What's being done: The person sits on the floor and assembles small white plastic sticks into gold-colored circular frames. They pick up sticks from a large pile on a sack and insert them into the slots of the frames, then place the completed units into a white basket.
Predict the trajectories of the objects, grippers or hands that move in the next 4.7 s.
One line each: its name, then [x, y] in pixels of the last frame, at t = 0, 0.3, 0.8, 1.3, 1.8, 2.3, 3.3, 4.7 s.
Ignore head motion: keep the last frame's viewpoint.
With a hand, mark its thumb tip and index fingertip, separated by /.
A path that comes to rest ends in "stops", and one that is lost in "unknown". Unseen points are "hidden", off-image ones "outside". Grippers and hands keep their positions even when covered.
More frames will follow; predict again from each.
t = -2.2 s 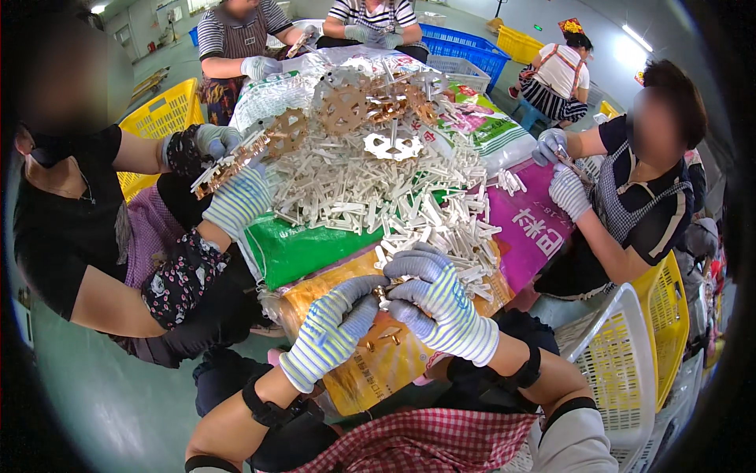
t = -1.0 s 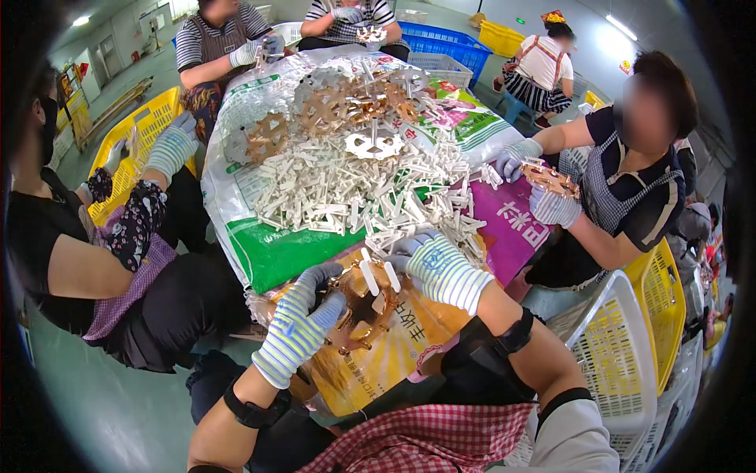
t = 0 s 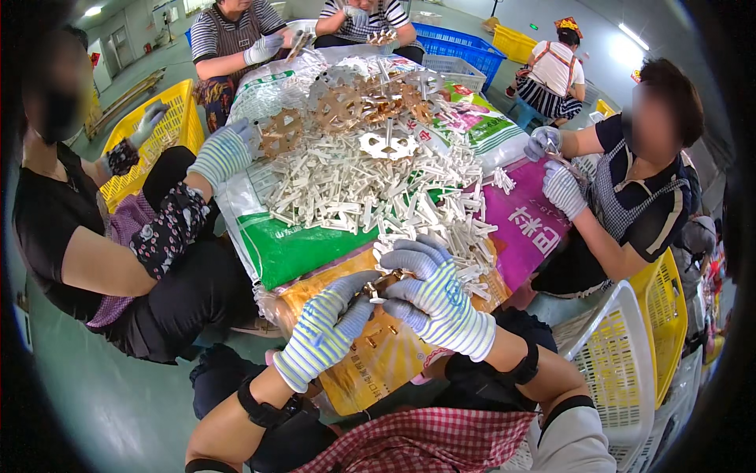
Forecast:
gold circular frame: [378, 307] [376, 301] [378, 304] [381, 300] [379, 303] [378, 298] [399, 261] [382, 289]
white plastic stick: [399, 284] [406, 284] [417, 284] [423, 283] hidden hidden hidden hidden
white plastic stick: [378, 299] [385, 292] [396, 281] [404, 275] hidden hidden hidden hidden
white plastic stick: hidden hidden hidden hidden [375, 296] [390, 274] [415, 234] hidden
left hand: [373, 308]/[374, 279] [381, 312]/[379, 291] [374, 298]/[369, 275] [361, 301]/[358, 267] [368, 300]/[374, 274] [384, 307]/[377, 282] [365, 280]/[361, 257] [372, 301]/[377, 270]
right hand: [388, 311]/[396, 296] [389, 328]/[386, 306] [437, 243]/[439, 235] [423, 256]/[422, 243] [386, 307]/[398, 292] [383, 318]/[388, 298] [440, 231]/[426, 225] [391, 306]/[390, 293]

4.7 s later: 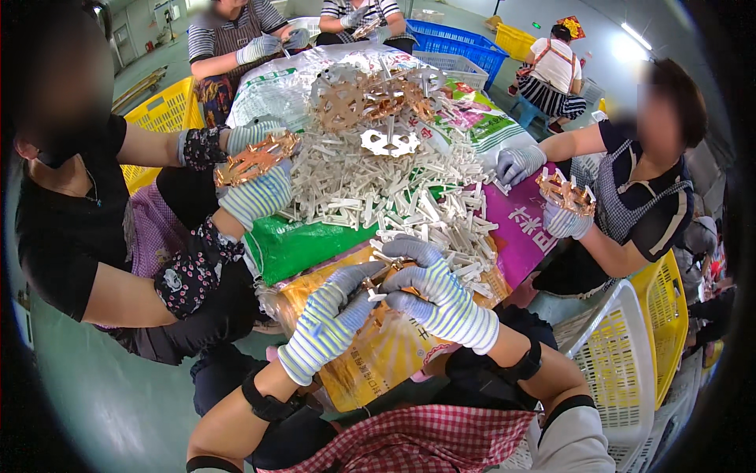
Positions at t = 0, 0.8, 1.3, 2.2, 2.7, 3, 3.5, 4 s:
gold circular frame: [383, 286] [373, 287] [383, 297] [381, 296] [375, 300] [376, 303] [377, 299] [373, 307]
left hand: [372, 298]/[377, 267] [382, 303]/[379, 274] [377, 293]/[366, 275] [359, 290]/[359, 271] [363, 296]/[370, 269] [368, 300]/[371, 271] [375, 294]/[367, 279] [360, 294]/[358, 276]
right hand: [391, 303]/[391, 290] [387, 311]/[388, 291] [434, 245]/[438, 231] [432, 246]/[433, 237] [387, 296]/[386, 283] [383, 302]/[383, 288] [392, 293]/[389, 284] [416, 261]/[416, 248]

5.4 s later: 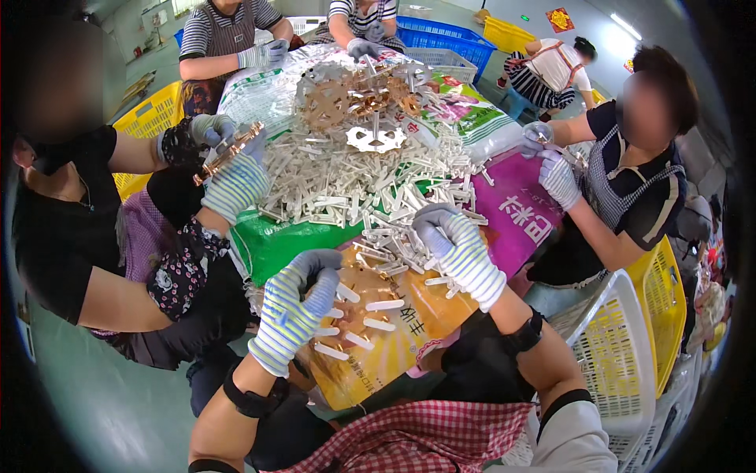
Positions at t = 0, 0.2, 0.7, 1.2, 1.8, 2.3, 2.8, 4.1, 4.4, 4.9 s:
gold circular frame: [353, 315] [360, 303] [362, 299] [359, 300] [368, 298] [368, 306] [360, 303] [365, 272] [359, 263] [361, 254]
left hand: [331, 274]/[335, 265] [334, 283]/[339, 264] [346, 289]/[345, 265] [356, 293]/[358, 270] [364, 290]/[358, 277] [347, 294]/[345, 263] [334, 278]/[334, 260] [333, 274]/[334, 260] [325, 265]/[326, 253] [310, 260]/[313, 238]
right hand: [421, 234]/[418, 227] [411, 249]/[413, 238] [397, 239]/[403, 228] [371, 297]/[372, 283] [371, 297]/[383, 281] [379, 287]/[371, 254] [390, 282]/[375, 249] [401, 271]/[411, 236] [389, 299]/[390, 277] [417, 241]/[409, 217]

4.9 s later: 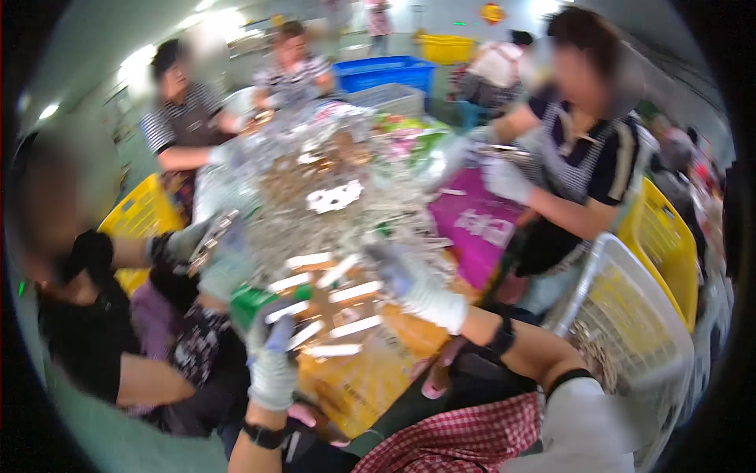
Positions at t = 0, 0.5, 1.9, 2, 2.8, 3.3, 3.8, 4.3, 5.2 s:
gold circular frame: [325, 305] [465, 337] [573, 343] [564, 348] hidden hidden hidden hidden hidden
gold circular frame: hidden hidden hidden hidden hidden hidden [319, 195] [313, 212] [332, 341]
left hand: [285, 320]/[285, 302] [334, 340]/[336, 319] [354, 341]/[343, 310] [353, 342]/[340, 312] [326, 334]/[323, 313] [340, 332]/[339, 318] [346, 344]/[341, 335] [294, 299]/[254, 268] [317, 320]/[318, 308]
right hand: [371, 283]/[361, 264] [481, 354]/[460, 340] [579, 350]/[575, 342] [572, 356]/[569, 350] [525, 386]/[521, 381] [489, 273]/[479, 266] [336, 210]/[331, 199] [326, 201]/[327, 192] [407, 291]/[394, 263]

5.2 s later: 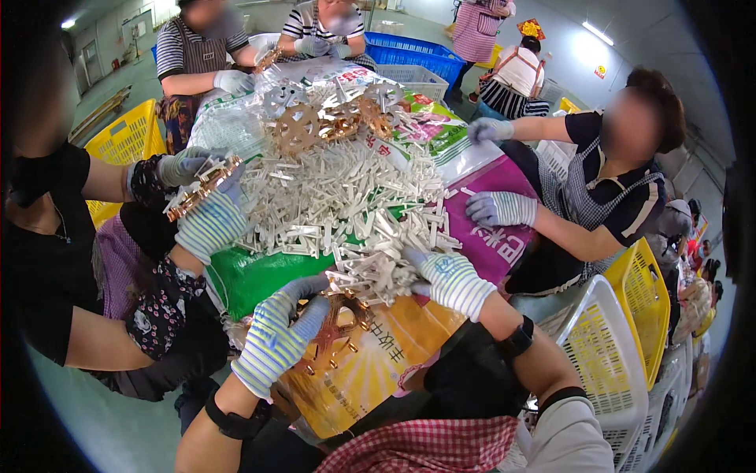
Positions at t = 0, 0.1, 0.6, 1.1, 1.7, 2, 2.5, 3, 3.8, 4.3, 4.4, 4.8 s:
gold circular frame: [332, 330] [331, 330] [344, 332] [350, 336] [357, 336] [362, 332] [362, 343] [359, 344] [348, 337] stops
white plastic stick: hidden hidden hidden [355, 329] hidden hidden hidden hidden [354, 319] [355, 309] [365, 303] hidden
left hand: [320, 301]/[322, 286] [319, 303]/[320, 289] [332, 318]/[338, 301] [345, 327]/[349, 308] [370, 342]/[361, 322] [370, 341]/[362, 319] [379, 355]/[360, 330] [380, 354]/[363, 330] [357, 327]/[345, 301] [356, 321]/[338, 288] [350, 325]/[334, 286] [355, 332]/[353, 302]
right hand: [415, 285]/[408, 251] [410, 270]/[403, 243] [405, 268]/[394, 242] [365, 335]/[353, 301] [373, 353]/[353, 306] [373, 351]/[354, 303] [379, 355]/[357, 315] [379, 351]/[357, 320] [394, 289]/[380, 279] [397, 288]/[388, 274] [400, 280]/[397, 268] [380, 325]/[377, 315]

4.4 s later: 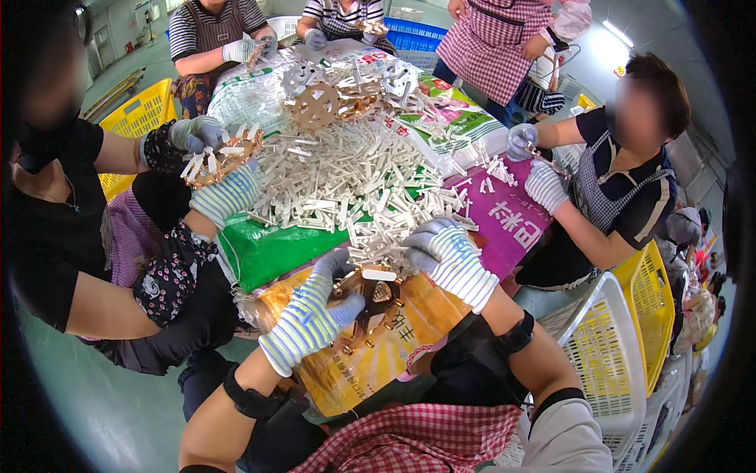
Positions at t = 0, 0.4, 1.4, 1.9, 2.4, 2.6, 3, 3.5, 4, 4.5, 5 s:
gold circular frame: [360, 307] [363, 303] [372, 300] [370, 300] [344, 285] [353, 298] [357, 299] [358, 299] [358, 304] [358, 303] [366, 303]
white plastic stick: [379, 276] hidden hidden hidden [384, 258] [392, 286] [394, 286] [395, 287] [397, 292] [397, 292] hidden
white plastic stick: hidden [384, 294] [376, 306] [367, 282] [358, 257] [374, 282] [378, 279] [380, 280] [384, 286] [383, 286] hidden
left hand: [364, 297]/[349, 258] [368, 304]/[367, 274] [376, 311]/[376, 279] [378, 310]/[375, 281] [333, 266]/[329, 250] [345, 283]/[342, 266] [337, 281]/[342, 267] [337, 281]/[342, 266] [343, 287]/[349, 267] [342, 288]/[349, 270] [355, 297]/[363, 277]
right hand: [415, 257]/[412, 245] [394, 297]/[393, 286] [383, 314]/[390, 299] [385, 314]/[388, 296] [423, 250]/[420, 235] [411, 270]/[413, 254] [414, 264]/[416, 251] [420, 267]/[417, 243] [426, 250]/[428, 243] [425, 252]/[427, 240] [383, 312]/[387, 295]

